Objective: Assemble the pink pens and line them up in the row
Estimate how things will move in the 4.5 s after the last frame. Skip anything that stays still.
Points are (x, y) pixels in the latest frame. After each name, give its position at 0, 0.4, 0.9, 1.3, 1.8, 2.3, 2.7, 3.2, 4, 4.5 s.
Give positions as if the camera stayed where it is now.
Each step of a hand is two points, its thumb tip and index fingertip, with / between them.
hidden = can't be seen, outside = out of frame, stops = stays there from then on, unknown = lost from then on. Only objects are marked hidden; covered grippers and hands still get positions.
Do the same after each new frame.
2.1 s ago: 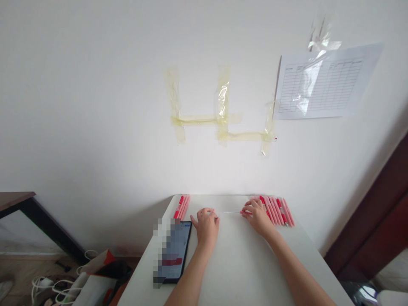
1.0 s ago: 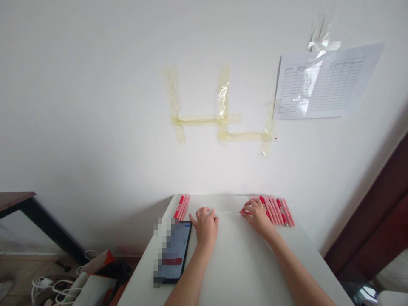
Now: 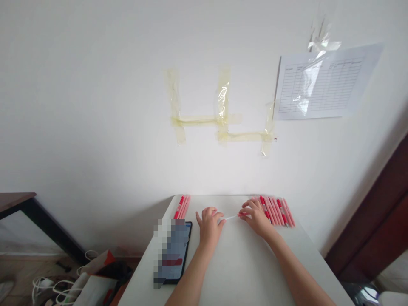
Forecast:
white pen refill: (229, 218) (229, 218) (225, 213) (222, 213) stops
left hand: (222, 221)/(224, 217) (223, 222)/(225, 220) (218, 220)/(219, 221) (218, 223)/(219, 224) (218, 223)/(219, 224) (222, 223)/(224, 221) (226, 225)/(227, 225) (227, 224)/(228, 224) (224, 220)/(225, 223) (224, 220)/(224, 223)

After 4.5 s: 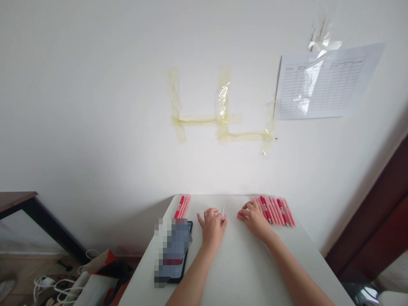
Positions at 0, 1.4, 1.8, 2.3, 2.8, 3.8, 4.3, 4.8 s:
left hand: (224, 220)/(225, 223) (229, 224)/(231, 225) (229, 222)/(230, 223) (229, 222)/(229, 223) (221, 217)/(223, 217) (214, 216)/(216, 213) (215, 218)/(217, 215) (216, 219)/(218, 217)
right hand: (240, 215)/(237, 215) (239, 216)/(235, 216) (240, 217)/(235, 216) (244, 216)/(234, 215) (244, 214)/(237, 217) (243, 216)/(235, 215) (248, 214)/(238, 206) (247, 215)/(238, 206)

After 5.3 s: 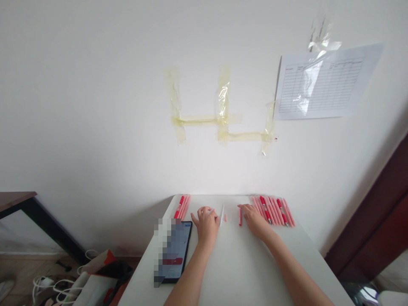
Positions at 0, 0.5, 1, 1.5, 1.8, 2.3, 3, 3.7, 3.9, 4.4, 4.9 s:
white pen refill: (222, 214) (222, 212) (222, 212) (226, 210) (231, 215) stops
left hand: (215, 218)/(218, 218) (219, 219)/(221, 220) (218, 219)/(220, 220) (219, 217)/(221, 218) (224, 218)/(226, 220) (223, 217)/(224, 218) (219, 217)/(221, 217) (220, 218)/(222, 217) (221, 218)/(222, 218) (222, 218)/(224, 219) (222, 218)/(222, 212)

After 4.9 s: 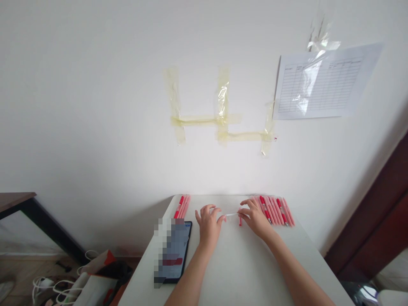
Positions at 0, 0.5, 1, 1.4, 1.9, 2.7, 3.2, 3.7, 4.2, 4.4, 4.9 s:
pink pen barrel: hidden (212, 212) (218, 212) (219, 213) (220, 213) (221, 213) (224, 217) (224, 216) (224, 217) (224, 217) (221, 214)
left hand: (221, 218)/(222, 212) (212, 215)/(211, 216) (215, 216)/(216, 215) (216, 216)/(218, 214) (217, 216)/(219, 215) (217, 216)/(220, 215) (221, 218)/(224, 217) (221, 217)/(224, 217) (222, 219)/(224, 219) (222, 219)/(224, 219) (218, 217)/(220, 215)
right hand: (241, 213)/(237, 214) (244, 210)/(241, 211) (244, 210)/(241, 211) (244, 210)/(241, 211) (244, 210)/(242, 211) (244, 210)/(241, 211) (241, 212)/(238, 212) (240, 213)/(237, 209) (239, 213)/(237, 215) (240, 212)/(238, 213) (242, 211)/(239, 202)

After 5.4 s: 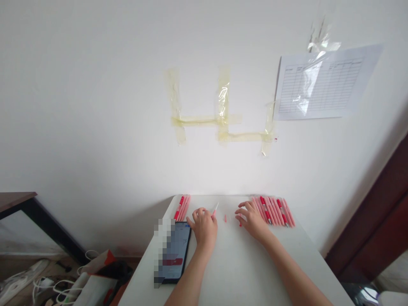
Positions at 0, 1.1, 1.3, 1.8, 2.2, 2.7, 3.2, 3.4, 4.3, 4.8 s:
left hand: (211, 215)/(212, 217) (221, 220)/(221, 217) (223, 220)/(223, 219) (224, 220)/(224, 221) (222, 219)/(223, 219) (223, 218)/(225, 218) stops
right hand: (238, 216)/(235, 215) (235, 219)/(230, 221) (235, 220)/(231, 221) (237, 218)/(232, 219) (238, 214)/(234, 215) (237, 215)/(232, 215) (236, 216)/(232, 215) (237, 216)/(232, 216) (235, 216)/(232, 214) (234, 217)/(233, 219)

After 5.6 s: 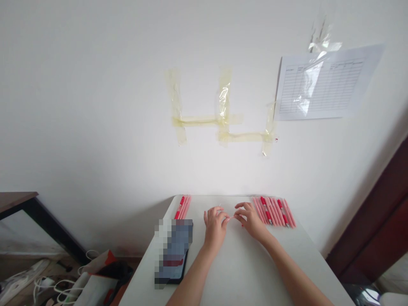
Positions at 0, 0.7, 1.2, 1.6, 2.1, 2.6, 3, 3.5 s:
pink pen section with red end: (242, 225) (243, 221) (240, 220) (239, 217) (239, 215) (237, 217) (237, 217) (238, 213)
right hand: (235, 216)/(234, 218) (239, 213)/(233, 211) (244, 217)/(238, 216) (244, 217)/(241, 216) (243, 216)/(241, 215) (240, 217)/(238, 216) (240, 218)/(237, 217) (239, 214)/(236, 213)

